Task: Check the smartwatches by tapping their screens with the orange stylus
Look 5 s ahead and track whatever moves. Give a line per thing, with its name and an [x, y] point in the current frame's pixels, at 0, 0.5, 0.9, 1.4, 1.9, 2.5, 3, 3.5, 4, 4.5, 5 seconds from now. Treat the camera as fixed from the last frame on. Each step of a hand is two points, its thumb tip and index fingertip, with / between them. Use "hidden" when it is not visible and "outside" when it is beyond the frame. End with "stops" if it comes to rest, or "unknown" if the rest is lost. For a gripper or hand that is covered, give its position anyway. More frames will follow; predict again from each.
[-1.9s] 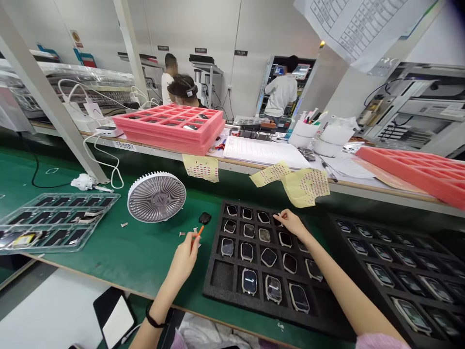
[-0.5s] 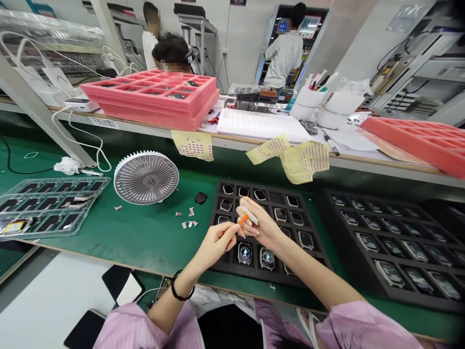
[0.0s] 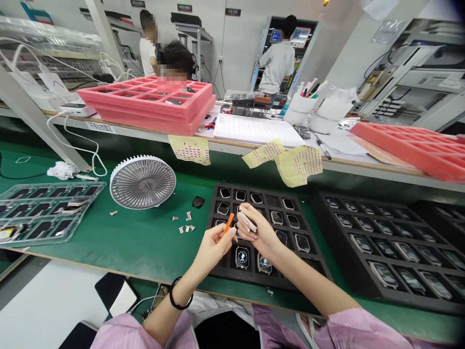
orange stylus: [229, 222] [192, 223] [189, 224] [200, 220] [248, 227] [248, 227] [236, 221] [189, 221] [187, 223] [195, 217] [247, 227]
silver smartwatch: [248, 222] [265, 207] [273, 200] stops
silver smartwatch: [288, 204] [286, 200] [285, 199] [289, 199] [256, 220] [256, 222] [249, 226] [291, 197] [289, 203] stops
silver smartwatch: [293, 221] [293, 221] [293, 221] [293, 221] [293, 221] [293, 221] [293, 221] [293, 221] [294, 220] [290, 213] [258, 224]
left hand: [236, 228]/[236, 241] [204, 225]/[197, 238] [195, 226]/[190, 239] [203, 223]/[204, 228] [246, 229]/[247, 244] [247, 230]/[248, 245] [242, 225]/[240, 239] [197, 221]/[193, 233] [190, 225]/[188, 234] [196, 221]/[199, 224] [244, 232]/[246, 245]

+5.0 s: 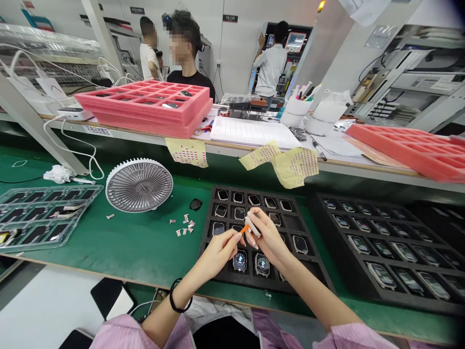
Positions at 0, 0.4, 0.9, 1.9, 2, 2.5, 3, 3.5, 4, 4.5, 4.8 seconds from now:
orange stylus: [243, 230] [242, 230] [243, 231] [182, 228] [180, 227] [198, 228] [248, 232] [247, 235] [250, 239] [225, 232] [187, 225]
silver smartwatch: [253, 227] [251, 224] [250, 228] [295, 220] stops
silver smartwatch: [275, 219] [275, 219] [275, 219] [275, 219] [275, 219] [273, 217] [256, 226] [256, 228] [257, 233] [252, 231] [277, 215]
left hand: [241, 234]/[243, 248] [241, 234]/[244, 249] [242, 235]/[242, 251] [186, 229]/[182, 240] [184, 228]/[180, 237] [203, 228]/[201, 235] [243, 235]/[247, 250] [243, 238]/[245, 255] [247, 241]/[246, 260] [235, 232]/[230, 248] [191, 226]/[190, 234]
right hand: [249, 213]/[250, 217] [247, 211]/[248, 218] [245, 214]/[245, 224] [293, 215]/[293, 216] [294, 217]/[293, 218] [269, 216]/[276, 220] [254, 216]/[253, 219] [251, 214]/[252, 220] [249, 219]/[247, 223] [253, 219]/[253, 219] [277, 210]/[275, 211]

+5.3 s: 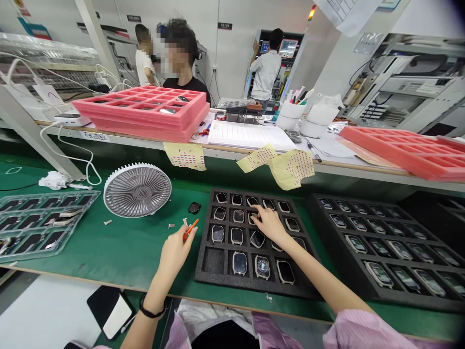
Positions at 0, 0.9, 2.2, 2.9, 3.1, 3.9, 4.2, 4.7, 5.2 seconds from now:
orange stylus: [190, 229] [239, 234] [236, 235] [213, 232] [184, 229] [190, 231] [205, 230] [226, 227] [227, 226]
silver smartwatch: [254, 218] [246, 230] [243, 232] [237, 233] [258, 211] hidden hidden hidden [254, 219]
left hand: [194, 229]/[192, 235] [237, 238]/[238, 254] [235, 239]/[238, 254] [220, 233]/[217, 244] [194, 229]/[190, 241] [195, 231]/[196, 235] [209, 232]/[210, 238] [223, 231]/[227, 240] [226, 229]/[229, 242]
right hand: [253, 217]/[250, 209] [240, 218]/[241, 223] [236, 220]/[241, 227] [241, 220]/[240, 218] [255, 208]/[254, 206] [233, 216]/[231, 210] [231, 217]/[230, 211] [229, 209]/[223, 210] [228, 211]/[218, 210]

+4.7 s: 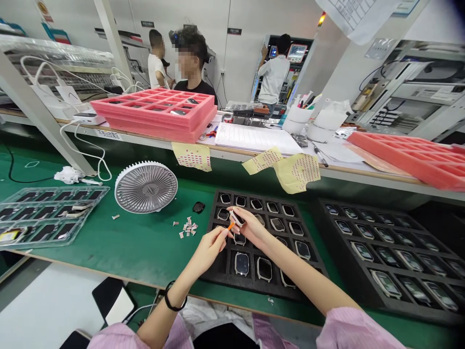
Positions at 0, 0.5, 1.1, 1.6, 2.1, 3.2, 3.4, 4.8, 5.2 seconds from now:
orange stylus: [230, 227] [231, 226] [233, 228] [231, 228] [230, 227] [182, 230] [182, 233] [222, 225] [223, 226]
silver smartwatch: [223, 214] [223, 214] [223, 214] [223, 214] [223, 214] [223, 214] [223, 214] [228, 219] [230, 222]
left hand: [227, 231]/[231, 240] [230, 229]/[232, 242] [232, 230]/[234, 244] [230, 229]/[232, 244] [231, 232]/[233, 244] [187, 230]/[181, 242] [186, 233]/[182, 244] [221, 228]/[223, 240] [223, 230]/[225, 242]
right hand: [234, 209]/[227, 211] [232, 212]/[223, 210] [230, 214]/[222, 213] [233, 211]/[224, 210] [231, 213]/[222, 213] [236, 210]/[237, 213] [236, 210]/[236, 214] [223, 209]/[224, 213] [223, 211]/[221, 211]

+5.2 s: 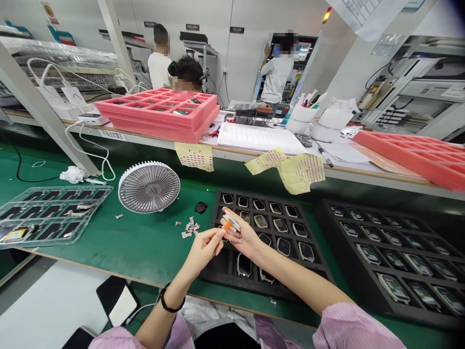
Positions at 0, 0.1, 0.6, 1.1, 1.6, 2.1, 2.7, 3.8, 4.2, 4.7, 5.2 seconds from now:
orange stylus: [226, 227] [225, 227] [193, 224] [186, 228] [193, 230] [213, 229] [224, 231] [217, 222] [196, 224] [183, 229] [188, 226]
silver smartwatch: [232, 223] [231, 222] [231, 208] [226, 213] stops
silver smartwatch: [223, 234] [223, 234] [223, 234] [223, 234] [220, 231] [225, 222] [231, 225] [228, 228] [225, 224] [219, 231] [221, 233]
left hand: [225, 231]/[228, 242] [223, 228]/[225, 241] [201, 225]/[198, 236] [189, 230]/[185, 234] [197, 229]/[199, 235] [213, 233]/[215, 241] [224, 232]/[226, 243] [220, 224]/[219, 238] [205, 226]/[200, 236] [194, 225]/[188, 237] [196, 227]/[192, 238]
right hand: [226, 212]/[223, 211] [226, 211]/[225, 214] [230, 204]/[229, 203] [226, 216]/[223, 213] [218, 234]/[217, 228] [226, 218]/[225, 216] [227, 214]/[226, 212] [225, 216]/[225, 214] [226, 214]/[225, 213] [216, 235]/[212, 231] [218, 237]/[219, 230]

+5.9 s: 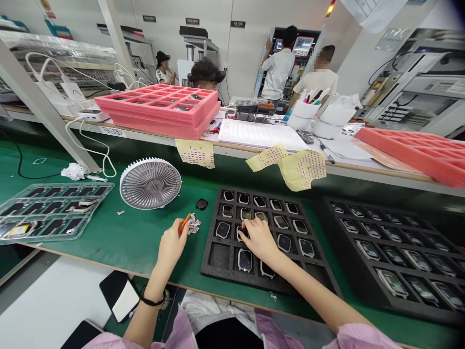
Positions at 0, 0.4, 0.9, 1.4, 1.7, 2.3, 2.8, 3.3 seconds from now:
orange stylus: [184, 223] [219, 231] [239, 235] [241, 236] [239, 236] [195, 225] [184, 224] [219, 229]
left hand: [188, 223]/[187, 226] [218, 235]/[220, 239] [237, 238]/[238, 253] [239, 239]/[241, 255] [237, 237]/[238, 254] [203, 224]/[196, 237] [187, 225]/[185, 234] [220, 232]/[222, 240]
right hand: [241, 231]/[242, 231] [238, 230]/[238, 224] [242, 221]/[241, 224] [242, 223]/[242, 223] [240, 223]/[242, 230] [243, 222]/[241, 219] [264, 230]/[269, 234] [262, 232]/[263, 229]

